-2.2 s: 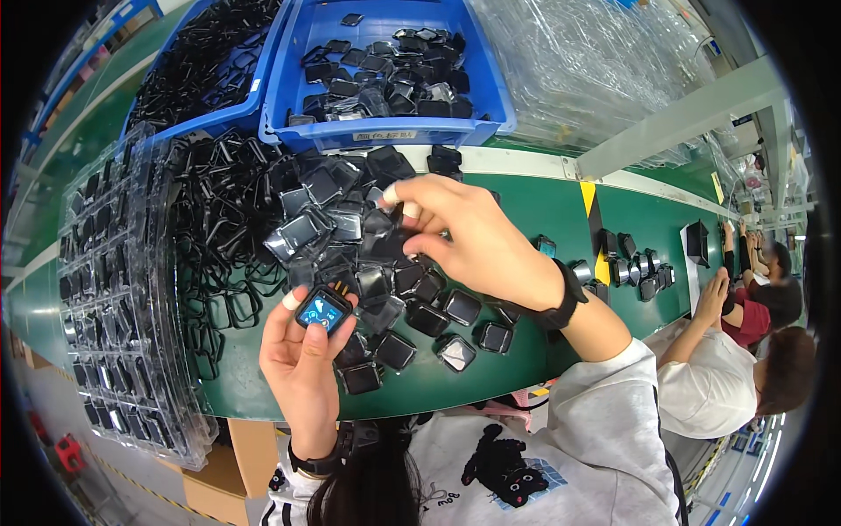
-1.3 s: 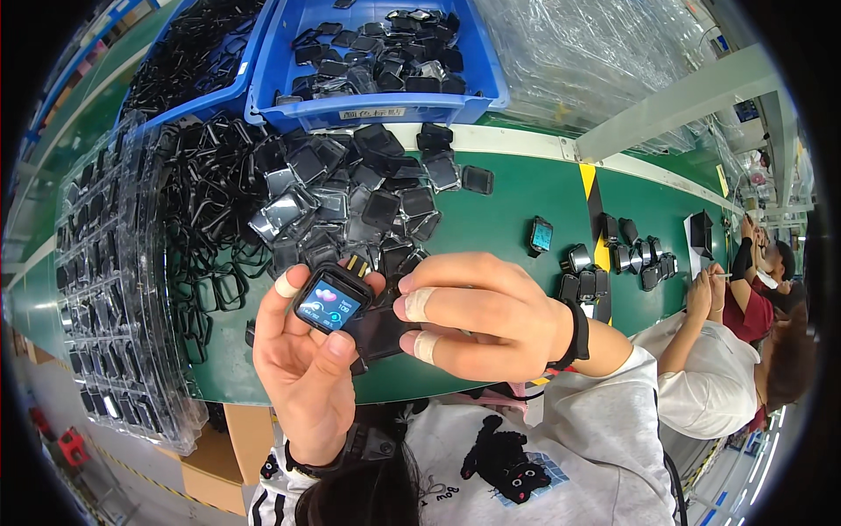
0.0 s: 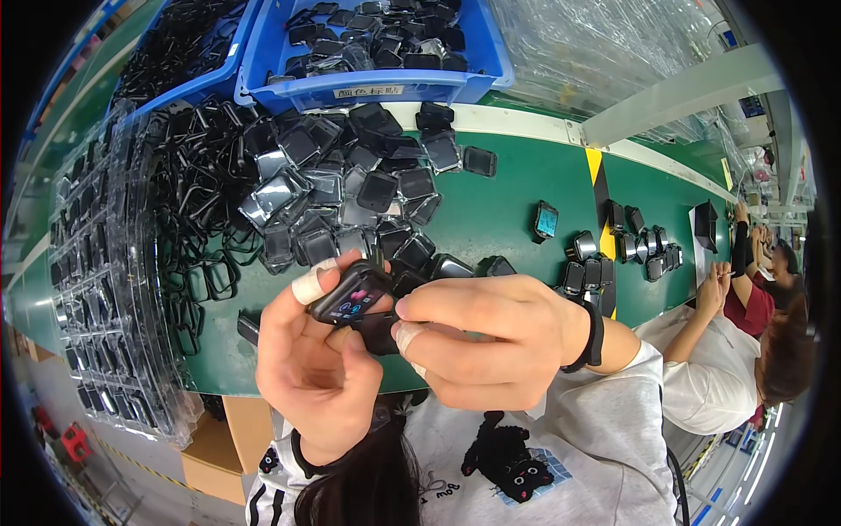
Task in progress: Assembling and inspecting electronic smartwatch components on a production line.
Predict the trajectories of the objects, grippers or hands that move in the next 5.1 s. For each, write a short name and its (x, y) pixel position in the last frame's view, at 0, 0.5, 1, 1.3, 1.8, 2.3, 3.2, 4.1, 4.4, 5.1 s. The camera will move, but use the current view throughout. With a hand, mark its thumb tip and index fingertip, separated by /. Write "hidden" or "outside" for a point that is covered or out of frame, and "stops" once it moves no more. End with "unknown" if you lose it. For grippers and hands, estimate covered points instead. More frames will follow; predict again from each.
black smartwatch body: (351, 295) (385, 296) (397, 310) (409, 328) (440, 328) (459, 346) (316, 347) (214, 294) (240, 298) (294, 302)
black watch bezel frame: hidden hidden hidden hidden hidden hidden hidden (206, 219) (230, 241) (301, 299)
left hand: (349, 337)/(320, 265) (377, 335)/(356, 256) (400, 327)/(369, 284) (413, 332)/(394, 306) (453, 353)/(428, 312) (460, 354)/(424, 318) (280, 342)/(306, 288) (219, 304)/(203, 276) (193, 305)/(233, 273) (298, 322)/(280, 271)
right hand: (429, 339)/(443, 349) (419, 308)/(411, 276) (417, 315)/(412, 267) (420, 342)/(434, 314) (437, 353)/(447, 313) (463, 355)/(460, 328) (349, 342)/(292, 299) (217, 208)/(209, 202) (258, 284)/(246, 282) (310, 286)/(279, 264)

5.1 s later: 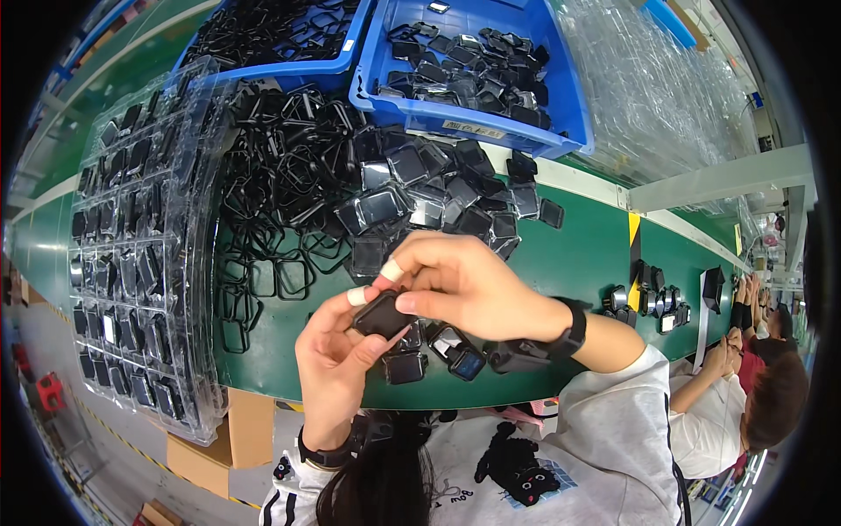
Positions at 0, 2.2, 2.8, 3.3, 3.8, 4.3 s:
black smartwatch body: (384, 316) (496, 350) (536, 345) (617, 290) stops
left hand: (386, 335)/(369, 283) (489, 355)/(473, 326) (539, 366)/(521, 334) (565, 359)/(577, 344) (551, 367)/(577, 349) (555, 375)/(579, 337)
right hand: (401, 302)/(377, 277) (497, 366)/(503, 329) (535, 363)/(542, 330) (612, 290)/(623, 268) (579, 349)/(579, 339) (581, 373)/(593, 370)

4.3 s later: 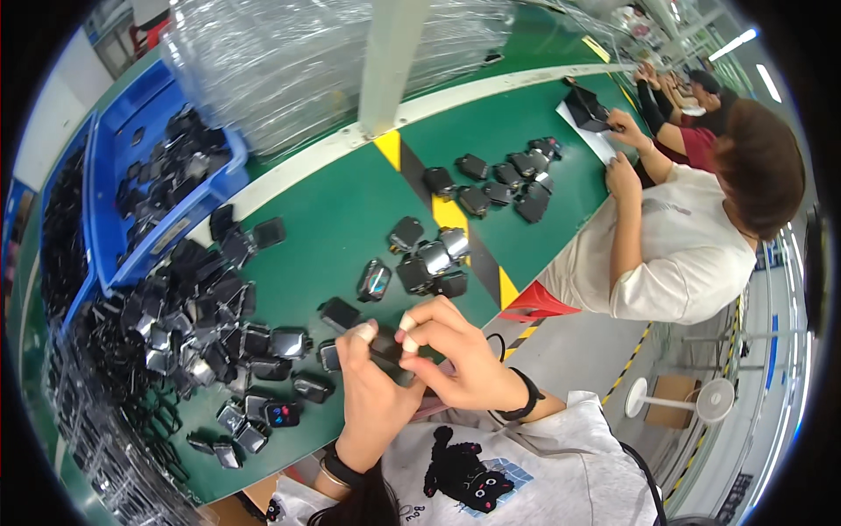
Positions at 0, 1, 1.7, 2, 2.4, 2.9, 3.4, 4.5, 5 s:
left hand: (412, 358)/(374, 323) (456, 303)/(443, 228) (489, 219)/(487, 169) (483, 211)/(486, 166) (474, 220)/(475, 149) (453, 226)/(456, 165) (452, 236)/(452, 173) (526, 211)/(514, 161) (506, 242)/(498, 180)
right hand: (410, 355)/(413, 346) (459, 236)/(461, 213) (485, 191)/(491, 175) (491, 204)/(505, 187) (488, 199)/(487, 175) (467, 209)/(464, 193) (466, 203)/(465, 185) (540, 174)/(536, 169) (506, 217)/(508, 214)

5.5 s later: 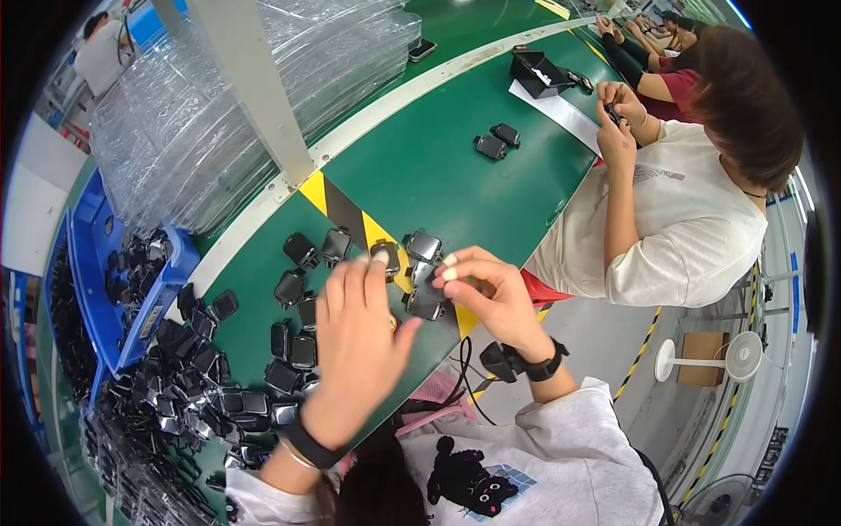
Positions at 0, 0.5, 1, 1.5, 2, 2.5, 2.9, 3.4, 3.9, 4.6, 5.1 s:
smartwatch with light blue display: (385, 258) (375, 259) (375, 259) (375, 259) (375, 259) (375, 259) (375, 259) (368, 263) hidden hidden (388, 238)
black smartwatch body: (423, 246) (423, 246) (423, 246) (429, 270) (431, 233) hidden hidden hidden hidden hidden hidden
black smartwatch body: (426, 301) (429, 309) (420, 311) (412, 312) (412, 312) hidden hidden hidden hidden hidden hidden
left hand: (422, 327)/(388, 259) (422, 316)/(407, 271) (401, 331)/(351, 270) (396, 332)/(349, 266) (382, 274)/(355, 209) (423, 250)/(397, 188) (419, 280)/(406, 219) (351, 285)/(323, 233) (348, 289)/(330, 251) (370, 296)/(356, 266) (343, 348)/(335, 311)
right hand: (455, 279)/(447, 275) (424, 302)/(421, 291) (407, 307)/(390, 284) (413, 272)/(404, 252) (417, 232)/(403, 212) (439, 235)/(439, 224) (429, 266)/(426, 250) (378, 258)/(366, 243) (368, 260)/(374, 253) (372, 266)/(377, 257) (551, 297)/(539, 299)

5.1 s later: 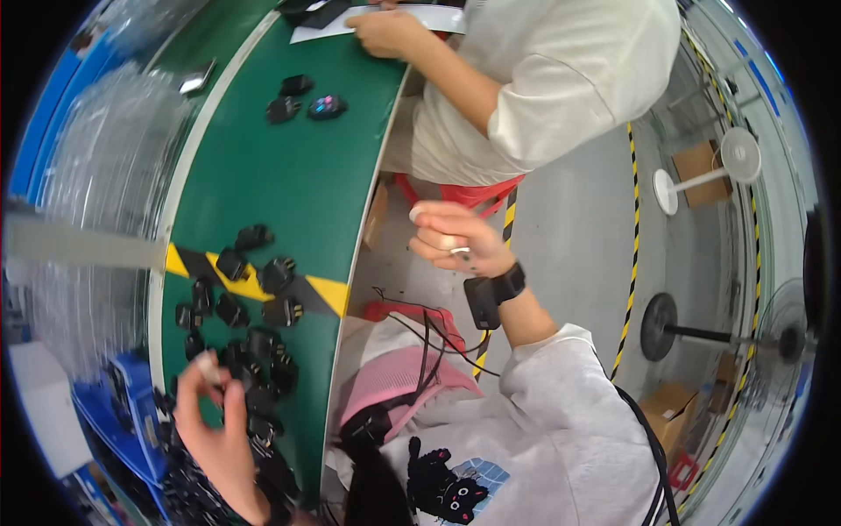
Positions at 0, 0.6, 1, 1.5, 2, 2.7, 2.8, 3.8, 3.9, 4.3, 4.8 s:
black smartwatch body: hidden hidden hidden hidden hidden (292, 505) (290, 504) outside outside outside outside
left hand: (236, 385)/(209, 361) (322, 493)/(314, 485) (289, 516)/(291, 513) (292, 490)/(267, 486) (293, 450)/(247, 437) (299, 496)/(265, 502) (298, 494)/(262, 501) outside outside outside outside
right hand: (435, 216)/(423, 226) (308, 288)/(306, 293) (369, 263)/(368, 266) (428, 256)/(425, 254) (270, 425)/(231, 425) (289, 450)/(254, 455) (293, 445)/(257, 451) (249, 441)/(220, 445) (248, 433)/(218, 436) (259, 443)/(230, 440) (262, 443)/(230, 438)

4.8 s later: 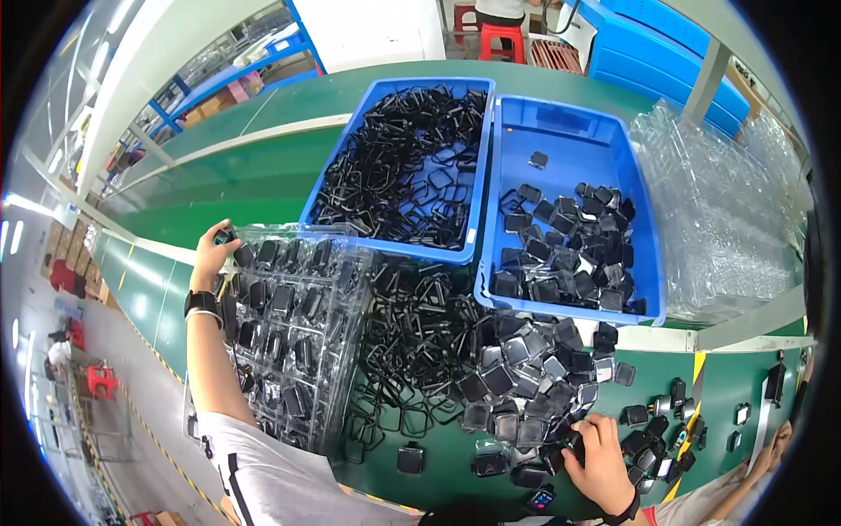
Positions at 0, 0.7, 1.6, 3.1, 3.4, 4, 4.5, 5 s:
black smartwatch body: (225, 237) (226, 232) (214, 525) (253, 521) (252, 525) (379, 518) (516, 470) (505, 462)
empty clear plastic tray: (710, 210) (710, 210) (695, 203) (270, 356) stops
left hand: (236, 243)/(227, 222) (231, 240)/(225, 219) (247, 523)/(213, 505) (252, 513)/(235, 508) (257, 519)/(237, 510) (426, 446)/(413, 425) (524, 479)/(530, 459) (511, 476)/(518, 457)
right hand: (568, 456)/(577, 428) (561, 460)/(578, 424) (737, 209)/(740, 216) (270, 494)/(271, 494) (279, 502)/(275, 495) (493, 467)/(480, 455) (579, 442)/(573, 434) (573, 441)/(572, 416)

